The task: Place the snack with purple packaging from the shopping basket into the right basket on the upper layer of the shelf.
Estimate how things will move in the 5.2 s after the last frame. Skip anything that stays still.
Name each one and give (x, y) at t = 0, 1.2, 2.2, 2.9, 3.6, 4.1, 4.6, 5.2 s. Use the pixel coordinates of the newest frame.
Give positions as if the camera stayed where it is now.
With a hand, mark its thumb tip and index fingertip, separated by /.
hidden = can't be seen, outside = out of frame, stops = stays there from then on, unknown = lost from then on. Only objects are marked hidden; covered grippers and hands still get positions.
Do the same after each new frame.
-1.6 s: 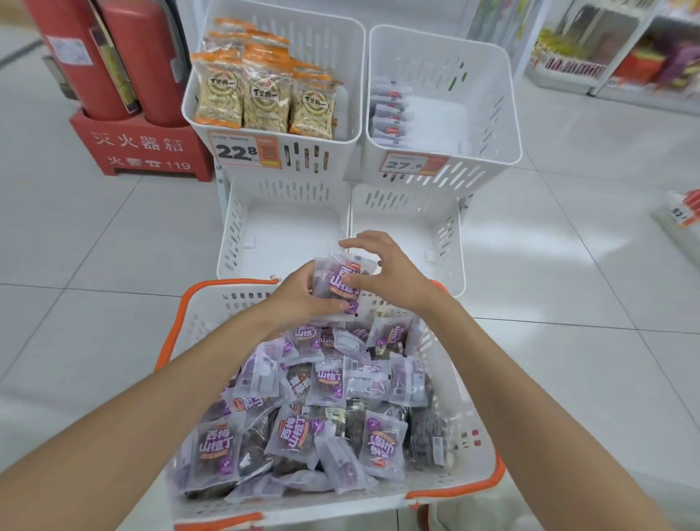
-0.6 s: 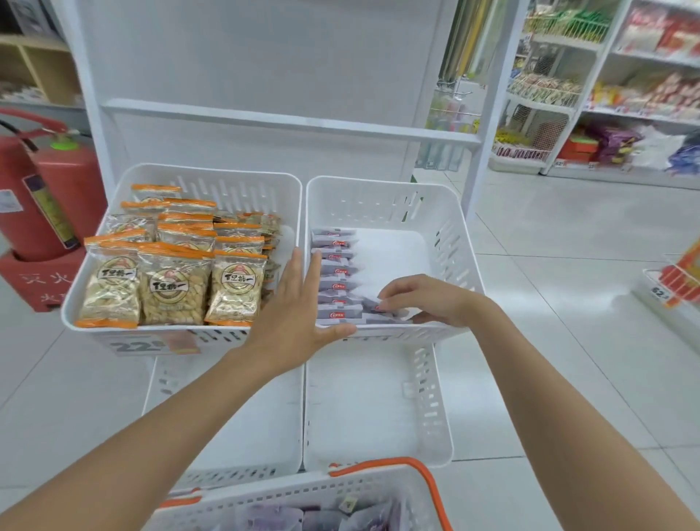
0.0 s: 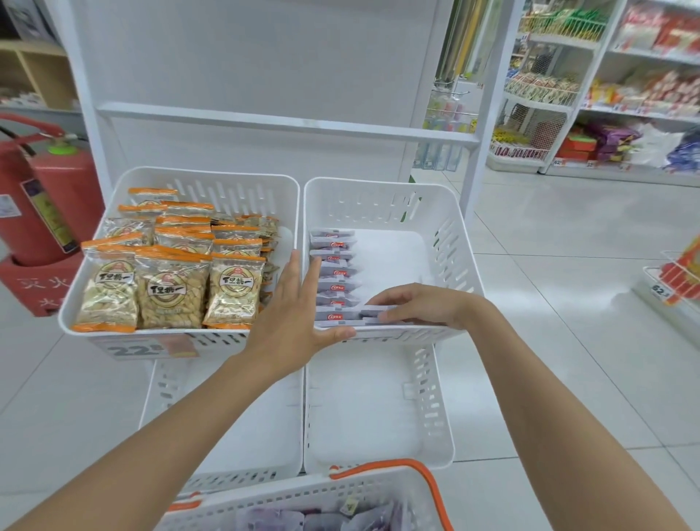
purple snack packets: hidden outside outside outside outside (332, 405) (413, 262) (376, 293)
left hand: (355, 328)/(316, 251) outside outside outside outside (331, 421)/(334, 386) (368, 334)/(335, 252) (366, 330)/(338, 258)
right hand: (378, 320)/(367, 315) outside outside outside outside/(251, 506) (328, 419)/(329, 380) (411, 276)/(421, 251) (385, 288)/(383, 267)

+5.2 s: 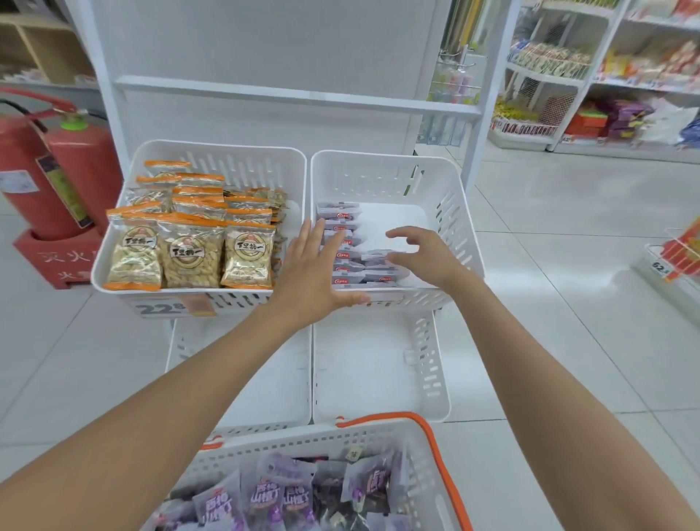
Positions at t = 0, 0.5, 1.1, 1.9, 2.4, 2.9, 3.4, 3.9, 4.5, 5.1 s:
purple snack packets: hidden (365, 509) (296, 498) (217, 512) (208, 523) (227, 517) (254, 460) (312, 346) (329, 338) (381, 249)
left hand: (369, 293)/(343, 227) (303, 455)/(292, 410) (270, 524)/(253, 479) (220, 521)/(217, 516) (210, 526)/(215, 506) (226, 506)/(243, 482) (257, 481)/(266, 439) (307, 330)/(320, 328) (329, 363)/(337, 320) (366, 301)/(344, 234)
right hand: (387, 257)/(386, 237) (361, 455)/(354, 437) (325, 462)/(331, 467) outside/(304, 525) outside/(295, 520) (243, 519)/outside (252, 460)/(267, 436) (323, 355)/(320, 336) (337, 335)/(328, 306) (389, 257)/(387, 229)

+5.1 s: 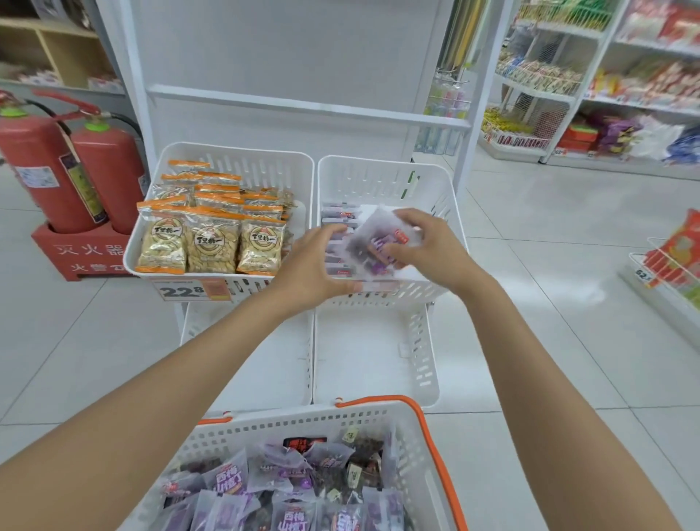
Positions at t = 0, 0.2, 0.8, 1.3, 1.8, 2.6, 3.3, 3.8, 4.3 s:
purple snack packets: (380, 243) (403, 214) (376, 238) stops
purple snack packets: hidden hidden hidden (294, 521) (294, 521) (294, 521) (268, 528) (250, 509) (273, 463)
left hand: (365, 288)/(348, 229) (370, 283)/(344, 212) (370, 277)/(338, 211) (349, 293)/(337, 255) (226, 512)/(217, 467) outside/(241, 507) outside/(245, 518) outside/(243, 500) (244, 480)/(258, 476)
right hand: (386, 250)/(385, 225) (408, 220)/(411, 202) (366, 245)/(368, 228) (376, 273)/(378, 253) (292, 530)/(303, 494) outside outside outside (259, 494)/(275, 472)

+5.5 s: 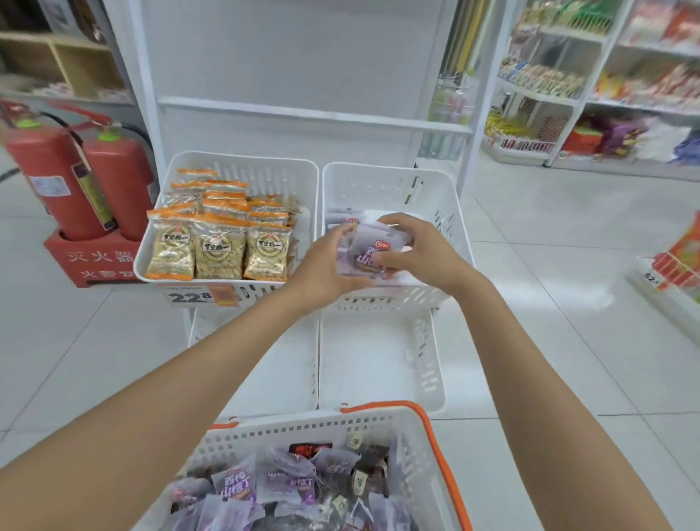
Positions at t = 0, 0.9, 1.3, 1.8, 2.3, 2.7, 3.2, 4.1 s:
purple snack packets: (370, 250) (372, 217) stops
purple snack packets: hidden hidden hidden outside outside (292, 518) (277, 500) (309, 438)
left hand: (376, 282)/(360, 226) (379, 280)/(353, 212) (361, 292)/(348, 261) (264, 513)/(253, 475) outside/(307, 499) outside (283, 529)/(284, 511) (309, 479)/(309, 433)
right hand: (373, 261)/(375, 233) (371, 223)/(377, 203) (385, 276)/(385, 261) outside (314, 519)/outside outside (335, 530)/(338, 485) (303, 434)/(310, 388)

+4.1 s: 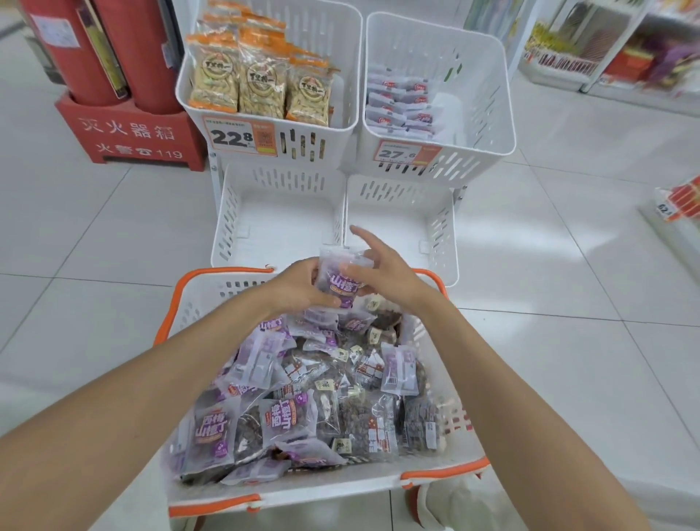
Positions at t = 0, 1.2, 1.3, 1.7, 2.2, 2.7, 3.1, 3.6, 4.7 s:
purple snack packets: (342, 277) (390, 55) (390, 57) (387, 50) (405, 49) (412, 71) (389, 62) stops
left hand: (342, 306)/(341, 276) (406, 111)/(363, 45) (405, 111)/(363, 45) (407, 108)/(365, 44) (405, 107)/(364, 43) (405, 107)/(363, 43) (405, 105)/(364, 43) (404, 107)/(363, 46) (376, 193)/(363, 175)
right hand: (341, 266)/(345, 235) (388, 57)/(392, 44) (396, 45)/(391, 40) (376, 57)/(380, 57) (414, 38)/(412, 37) (416, 78)/(409, 72) (390, 62)/(389, 55) (408, 58)/(407, 55) (405, 213)/(399, 204)

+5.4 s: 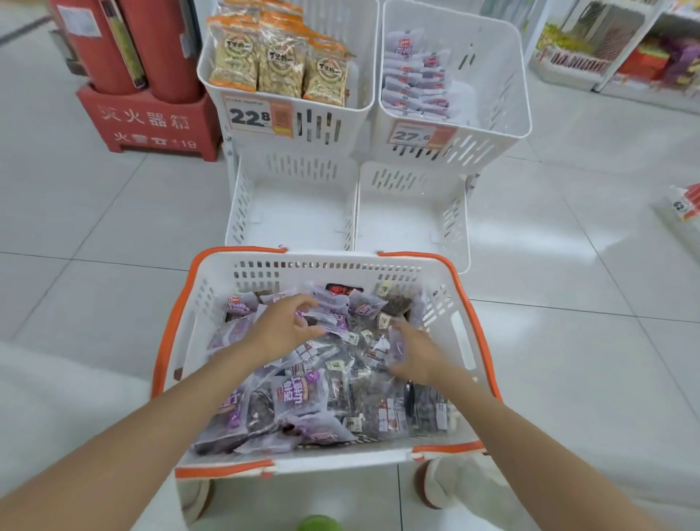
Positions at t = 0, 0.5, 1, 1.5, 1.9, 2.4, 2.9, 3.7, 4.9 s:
purple snack packets: (325, 310) (322, 311) (306, 306) (346, 270) (348, 244) (387, 208) (381, 194) (472, 135) (458, 138)
left hand: (324, 328)/(318, 305) (336, 323)/(328, 310) (330, 297)/(318, 296) (361, 281)/(347, 272) (360, 235)/(352, 237) (387, 212)/(380, 191) (410, 182)/(397, 186) (455, 126)/(444, 88) (433, 134)/(427, 114)
right hand: (385, 366)/(392, 334) (394, 296)/(401, 279) (388, 279)/(391, 260) (380, 266)/(387, 245) (367, 243)/(373, 239) (426, 192)/(418, 167) (415, 178)/(409, 149) (486, 127)/(484, 98) (468, 124)/(469, 105)

